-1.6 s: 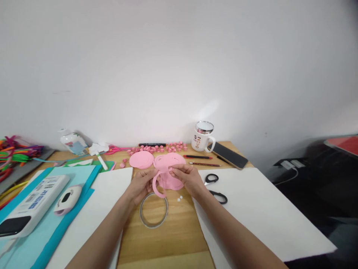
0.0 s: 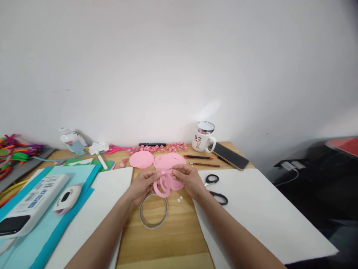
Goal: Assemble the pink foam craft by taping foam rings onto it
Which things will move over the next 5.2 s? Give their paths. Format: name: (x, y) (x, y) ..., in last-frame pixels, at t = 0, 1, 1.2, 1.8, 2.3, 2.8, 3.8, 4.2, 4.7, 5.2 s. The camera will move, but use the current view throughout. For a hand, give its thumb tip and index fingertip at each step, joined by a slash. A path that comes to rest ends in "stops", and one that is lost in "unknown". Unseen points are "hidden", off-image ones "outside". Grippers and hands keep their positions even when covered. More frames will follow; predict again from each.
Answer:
left hand: (162, 175)/(161, 181) (162, 175)/(162, 176) (161, 174)/(162, 177) (160, 174)/(162, 175) (161, 173)/(164, 174) (163, 176)/(166, 177) (163, 176)/(166, 176) stops

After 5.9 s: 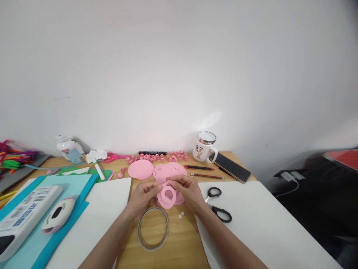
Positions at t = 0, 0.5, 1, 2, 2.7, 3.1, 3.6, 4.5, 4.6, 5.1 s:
left hand: (163, 187)/(164, 193) (165, 188)/(165, 193) (165, 189)/(167, 191) (165, 190)/(168, 187) (165, 189)/(167, 186) (168, 195)/(166, 186) (165, 189)/(166, 190) (170, 195)/(169, 193) (169, 195)/(169, 191) (167, 193)/(168, 188)

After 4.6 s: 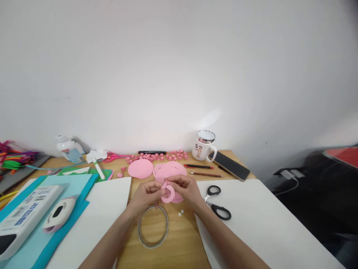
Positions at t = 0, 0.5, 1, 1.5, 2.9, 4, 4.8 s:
right hand: (169, 184)/(168, 182) (170, 183)/(168, 180) (170, 185)/(169, 182) (169, 187)/(171, 185) (164, 198)/(167, 186) (166, 190)/(169, 184) (162, 196)/(168, 188)

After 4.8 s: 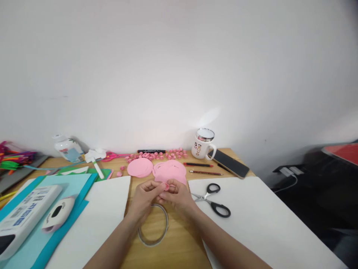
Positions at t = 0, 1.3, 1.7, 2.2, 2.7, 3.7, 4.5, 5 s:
left hand: (166, 186)/(164, 190) (166, 187)/(166, 183) (165, 189)/(166, 187) (165, 187)/(165, 184) (165, 184)/(163, 180) (165, 187)/(166, 184) (165, 189)/(168, 185) (167, 188)/(166, 176)
right hand: (161, 194)/(167, 187) (166, 189)/(168, 187) stops

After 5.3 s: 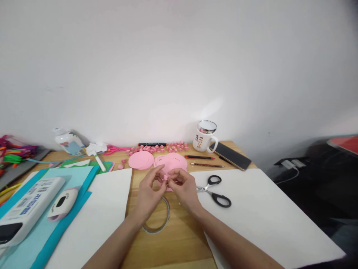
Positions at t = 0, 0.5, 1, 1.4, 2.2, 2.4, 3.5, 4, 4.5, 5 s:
pink foam spiral strip: (166, 178) (167, 177) (166, 177) (166, 176) (160, 178) (158, 175) (155, 174) (154, 172) (157, 175) (159, 180)
roll of white tape: (156, 214) (156, 214) (156, 214) (156, 214) (156, 214) (154, 215) (149, 205) (147, 202) (145, 206) (147, 207)
black-handled scissors: (212, 191) (212, 191) (212, 191) (212, 191) (212, 191) (212, 191) (208, 192) (209, 185) (177, 205) (169, 209)
left hand: (167, 180)/(166, 167) (168, 180)/(166, 169) (169, 180)/(168, 172) (168, 180)/(168, 173) (162, 177)/(162, 172) (161, 176)/(160, 171) (155, 175)/(158, 171) (152, 173)/(155, 174) (155, 176)/(157, 174) (159, 179)/(160, 180)
right hand: (167, 179)/(169, 176) (168, 179)/(170, 175) (169, 179)/(167, 174) (169, 180)/(166, 175) (164, 192)/(163, 189) (165, 236)/(164, 224) (223, 195)/(205, 191) (216, 188)/(205, 179) (177, 224)/(168, 197) (172, 222)/(157, 201)

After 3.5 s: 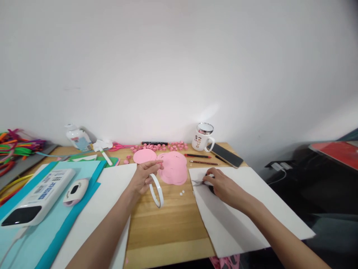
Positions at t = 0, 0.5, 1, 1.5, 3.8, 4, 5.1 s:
black-handled scissors: (206, 184) (207, 177) (181, 187) (175, 191) (204, 190) stops
left hand: (161, 166)/(163, 164) (158, 164)/(160, 166) (161, 168)/(162, 166) (163, 170)/(164, 172) (161, 169)/(162, 167) (161, 169)/(162, 167) (168, 169)/(167, 166)
right hand: (219, 186)/(203, 183) (212, 180)/(203, 173) (181, 203)/(173, 182) (176, 203)/(163, 186) unknown

